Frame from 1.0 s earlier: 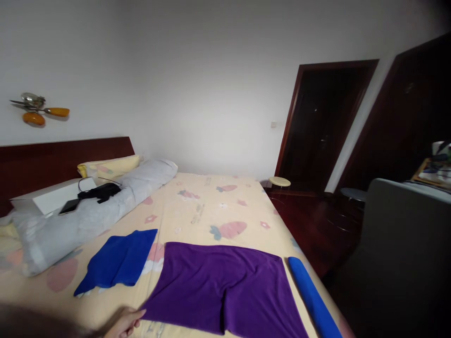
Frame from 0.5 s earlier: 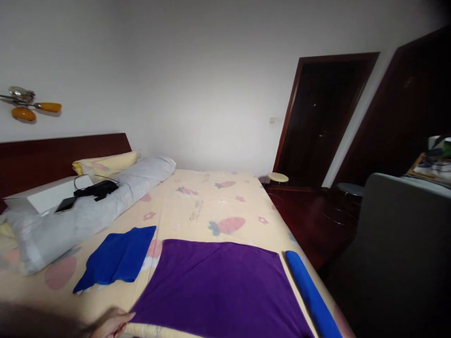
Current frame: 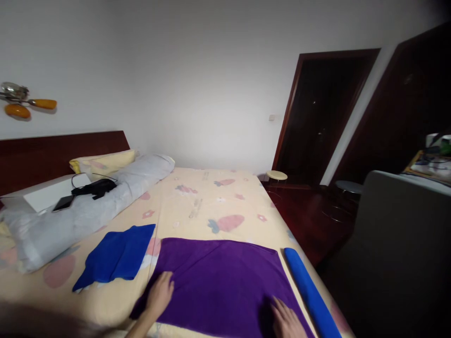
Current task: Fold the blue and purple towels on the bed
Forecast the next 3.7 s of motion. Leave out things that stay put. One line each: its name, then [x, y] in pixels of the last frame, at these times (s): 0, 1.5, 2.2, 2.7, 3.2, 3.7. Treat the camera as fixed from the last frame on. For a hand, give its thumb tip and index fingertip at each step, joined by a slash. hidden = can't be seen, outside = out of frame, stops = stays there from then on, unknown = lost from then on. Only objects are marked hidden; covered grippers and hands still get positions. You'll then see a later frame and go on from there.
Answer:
purple towel: [217, 282] [217, 282] [220, 273] [218, 265] stops
left hand: [169, 283]/[173, 276] [199, 277]/[200, 262] [168, 255]/[170, 256] [163, 240]/[165, 234] [200, 267]/[201, 253] [164, 280]/[165, 267]

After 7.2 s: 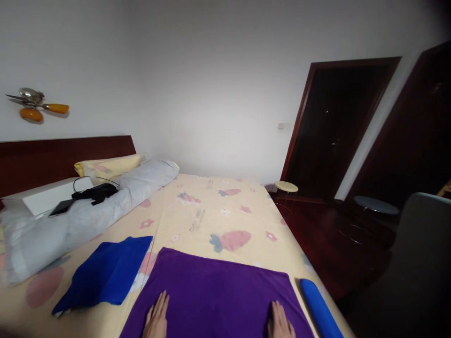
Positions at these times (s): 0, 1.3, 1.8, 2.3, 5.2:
left hand: [161, 320]/[169, 296] [214, 291]/[216, 271] [165, 267]/[164, 258] [183, 270]/[184, 259] [226, 272]/[224, 266]

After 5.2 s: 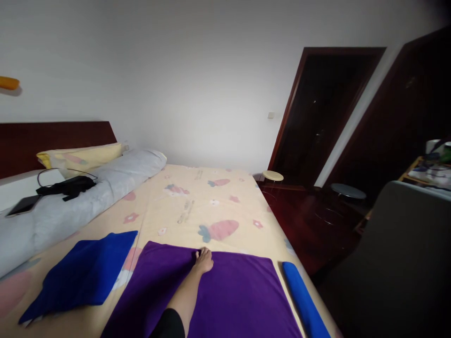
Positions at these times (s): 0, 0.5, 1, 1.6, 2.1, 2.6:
purple towel: [208, 293] [213, 292] [223, 293] [219, 267] [212, 264] [204, 236]
left hand: [214, 261]/[213, 255] [212, 232]/[211, 232] [191, 223]/[190, 215] [167, 226]/[168, 219] [163, 221]/[163, 219] [165, 197]/[168, 197]

